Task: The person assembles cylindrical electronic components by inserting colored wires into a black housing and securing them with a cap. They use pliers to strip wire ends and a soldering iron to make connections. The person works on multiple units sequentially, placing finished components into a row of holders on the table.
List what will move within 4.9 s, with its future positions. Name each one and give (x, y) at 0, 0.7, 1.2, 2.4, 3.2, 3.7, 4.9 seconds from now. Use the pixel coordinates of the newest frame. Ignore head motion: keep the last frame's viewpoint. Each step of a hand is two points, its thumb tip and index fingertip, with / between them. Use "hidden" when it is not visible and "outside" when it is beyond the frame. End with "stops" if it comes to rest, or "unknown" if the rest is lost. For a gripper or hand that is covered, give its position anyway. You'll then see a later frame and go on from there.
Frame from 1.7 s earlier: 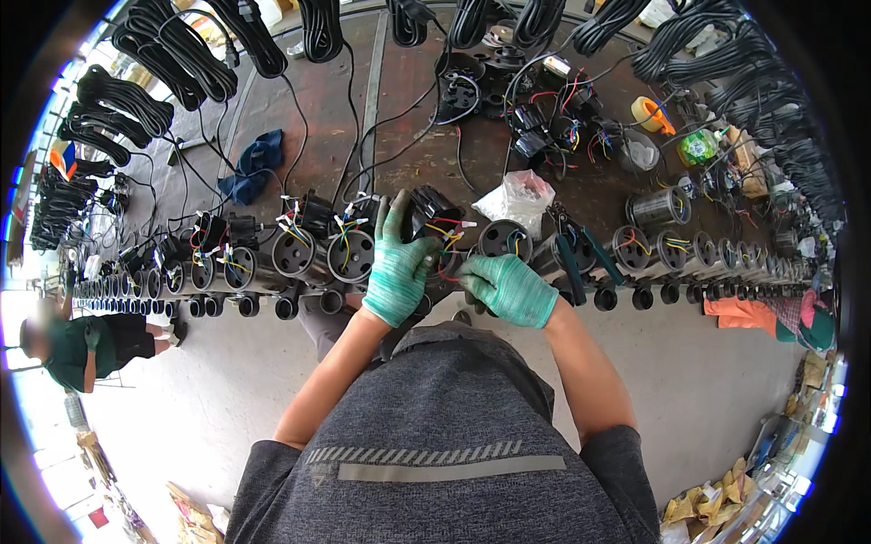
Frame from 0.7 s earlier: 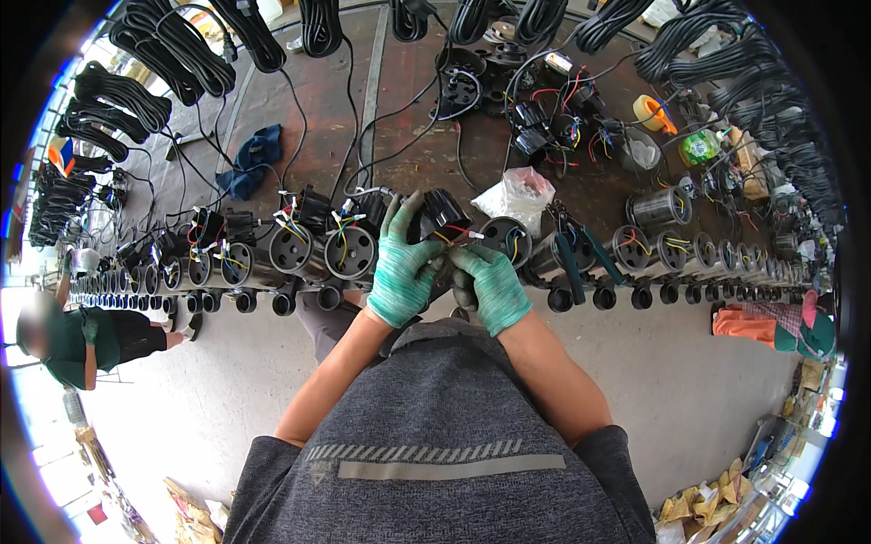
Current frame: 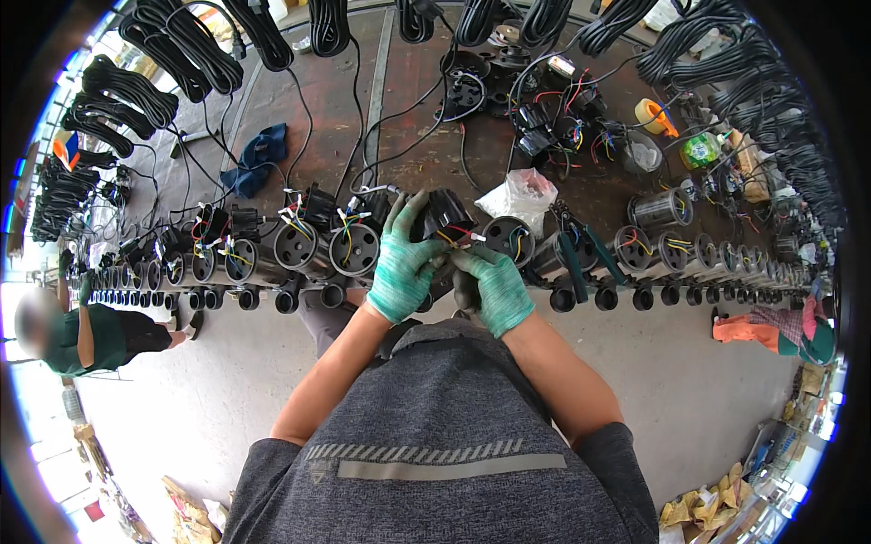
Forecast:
green-handled crimping pliers: (581, 249) (581, 249) (581, 249) (581, 249) (581, 249) (581, 249) (473, 281)
small white crimp connector: hidden hidden hidden hidden (470, 256) hidden (449, 253)
left hand: (436, 257)/(445, 244) (435, 260)/(446, 245) (443, 261)/(450, 247) (453, 271)/(460, 257) (452, 267)/(452, 249) (451, 268)/(454, 251) (433, 253)/(447, 229)
right hand: (457, 256)/(449, 262) (465, 254)/(456, 265) (459, 260)/(460, 250) (536, 197)/(539, 195) (476, 268)/(475, 253) (462, 267)/(469, 258) (478, 315)/(484, 257)

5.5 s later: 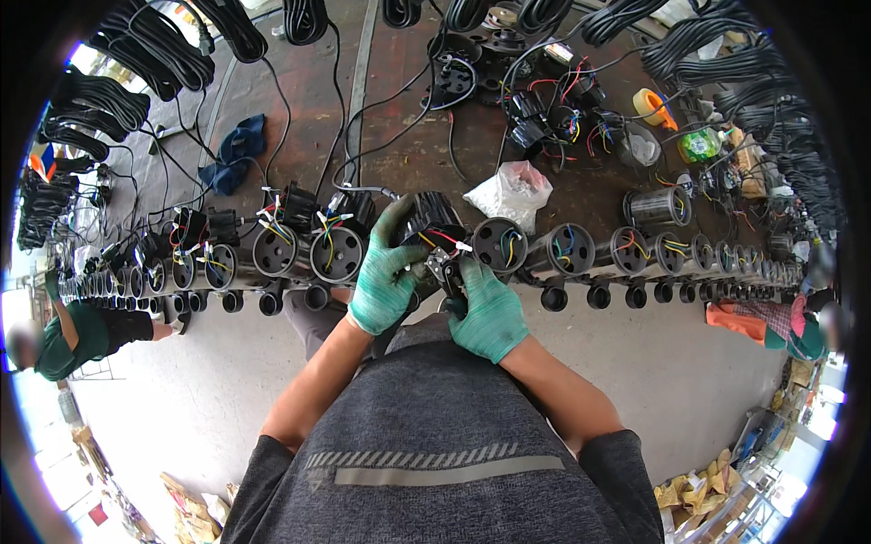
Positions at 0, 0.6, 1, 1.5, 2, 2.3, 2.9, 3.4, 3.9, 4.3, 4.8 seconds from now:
black motor cap with colored wires and cord: (433, 219) (417, 208) (393, 194) (409, 191) (441, 196) (433, 196) (421, 200) (425, 196) stops
black motor cap with colored wires and cord: (452, 79) (452, 79) (452, 79) (452, 79) (452, 79) (452, 79) (569, 154) (803, 203) (801, 213) (800, 223) (667, 222)
green-handled crimping pliers: (450, 280) (540, 268) (665, 239) (675, 258) stops
plastic bag of white connectors: (510, 192) (510, 192) (510, 192) (510, 195) (584, 208) stops
left hand: (424, 263)/(431, 243) (404, 237)/(411, 228) (395, 226)/(396, 207) (418, 224)/(407, 203) (445, 237)/(436, 198) (437, 230)/(427, 199) (422, 230)/(410, 200) (424, 222)/(411, 193) (514, 249)/(514, 184) (585, 230)/(590, 222) (417, 43)/(417, 16)
right hand: (454, 309)/(462, 254) (533, 291)/(551, 225) (656, 248)/(671, 223) (552, 214)/(532, 189) (623, 225)/(622, 220) (508, 118)/(515, 112) (608, 123)/(583, 124) unknown

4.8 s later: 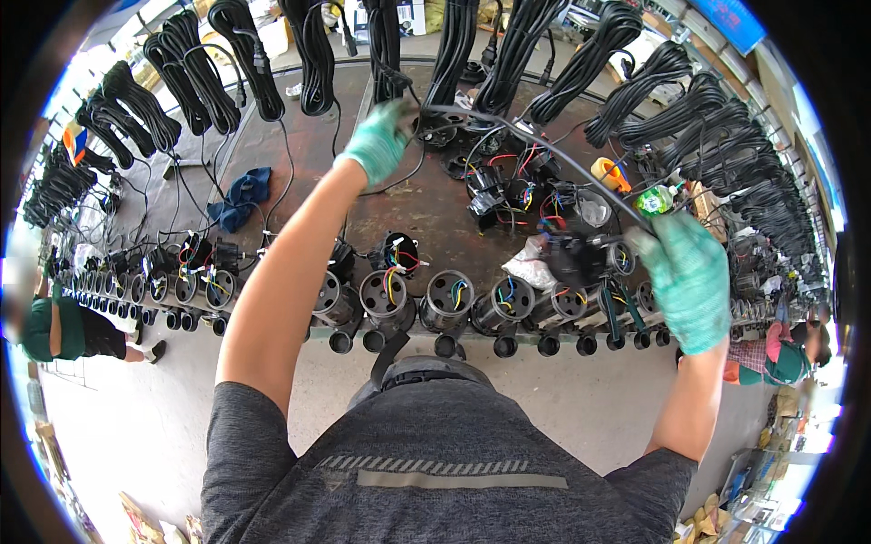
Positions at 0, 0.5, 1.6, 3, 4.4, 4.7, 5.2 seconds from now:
black motor cap with colored wires and cord: (577, 258) (473, 284) (356, 234) (379, 241) (378, 249) (356, 238) (440, 260)
left hand: (401, 127)/(405, 104) (460, 294)/(474, 225) (305, 215)/(368, 201) (314, 229)/(356, 200) (312, 244)/(335, 203) (295, 224)/(335, 202) (397, 225)/(439, 231)
right hand: (629, 242)/(644, 222) (512, 153)/(495, 170) (578, 285)/(562, 321) (492, 275)/(463, 291) (465, 285)/(458, 310) (524, 354)/(525, 343) (487, 294)/(489, 260)

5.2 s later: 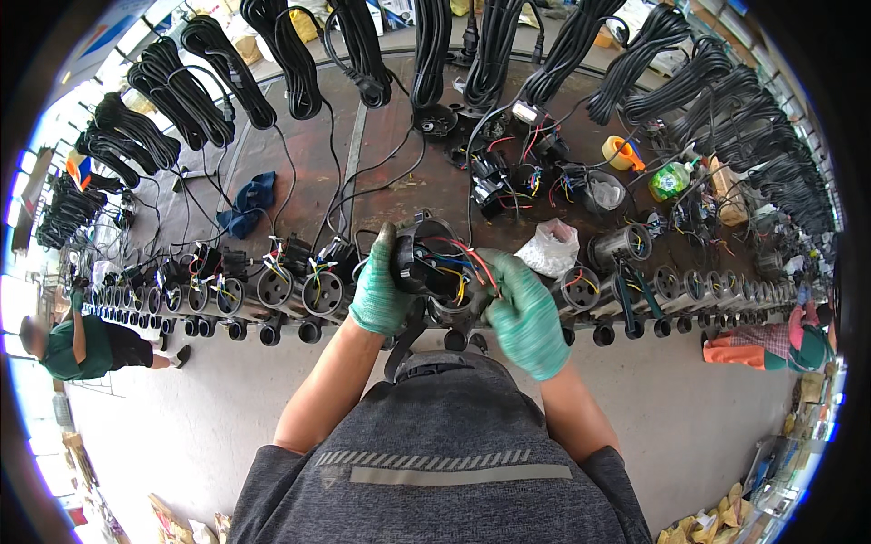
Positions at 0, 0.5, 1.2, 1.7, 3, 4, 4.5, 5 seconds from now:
black motor cap with colored wires and cord: (427, 258) (443, 283) (449, 277) (437, 275) (425, 272) hidden hidden hidden
left hand: (384, 225)/(429, 227) (430, 262)/(435, 246) (455, 283)/(464, 256) (437, 289)/(454, 269) (435, 268)/(448, 246) (444, 283)/(455, 259) (449, 285)/(459, 270) (451, 292)/(459, 278)
right hand: (479, 291)/(479, 254) (481, 278)/(476, 275) (478, 276)/(471, 267) (476, 283)/(477, 276) (461, 285)/(465, 274) (463, 281)/(461, 269) (465, 280)/(465, 270) (466, 282)/(469, 284)

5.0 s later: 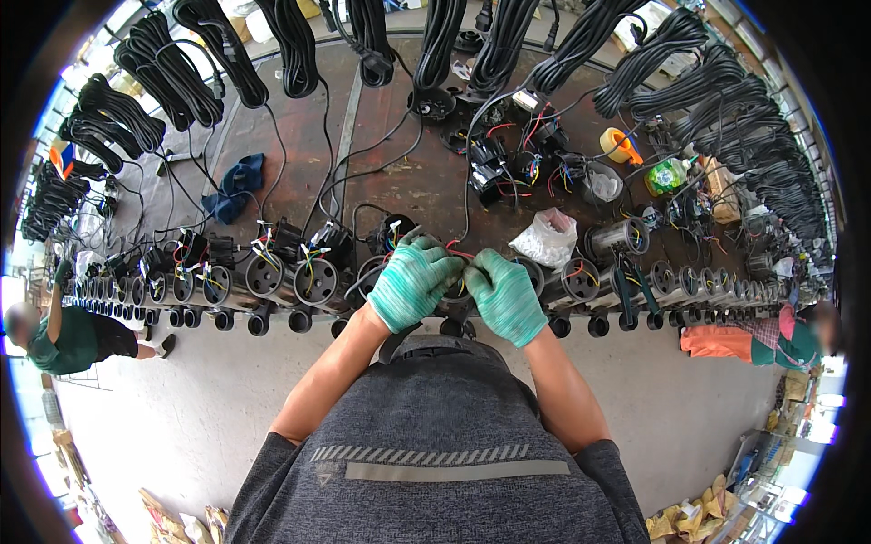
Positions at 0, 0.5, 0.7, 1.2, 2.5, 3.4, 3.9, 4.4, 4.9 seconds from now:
left hand: (452, 281)/(461, 267) (450, 277)/(455, 264) (451, 276)/(455, 264) (447, 275)/(453, 261) (447, 272)/(448, 261) (445, 270)/(446, 259) (448, 268)/(448, 255) (446, 264)/(449, 250) (443, 272)/(445, 265)
right hand: (468, 271)/(470, 272) (474, 275)/(469, 262) (468, 272)/(470, 270) (464, 278)/(467, 264) (555, 233)/(549, 230) (557, 232)/(555, 229) (504, 247)/(497, 240) (469, 257)/(466, 244) (454, 260)/(458, 254)

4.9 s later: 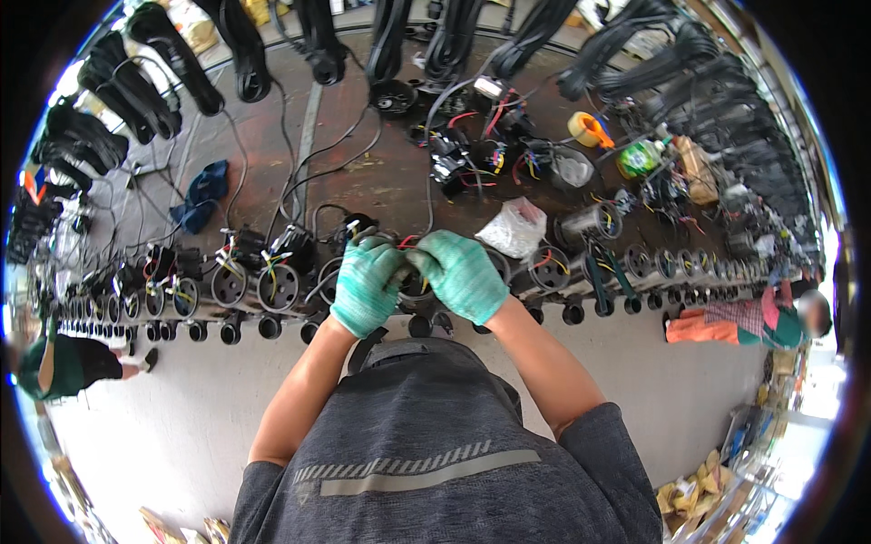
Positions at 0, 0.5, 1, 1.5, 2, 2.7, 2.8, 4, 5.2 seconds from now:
green-handled crimping pliers: (603, 272) (595, 250) (548, 269) (435, 280) (432, 281) (504, 249) (541, 242) (557, 265) (557, 265)
small white crimp connector: (421, 252) (418, 255) (415, 259) (414, 260) (408, 256) (400, 250) (391, 251) (388, 259) (391, 266)
left hand: (403, 270)/(405, 262) (405, 275)/(409, 265) (406, 269)/(407, 257) (403, 275)/(405, 261) (402, 275)/(407, 262) (394, 263)/(394, 254) (388, 262)/(390, 252) (396, 255)/(398, 243) (383, 256)/(390, 241)
right hand: (413, 258)/(418, 251) (575, 256)/(597, 225) (545, 289)/(554, 237) (447, 310)/(441, 256) (440, 314)/(438, 261) (503, 282)/(497, 220) (532, 270)/(535, 218) (434, 220)/(436, 216) (418, 255)/(410, 242)

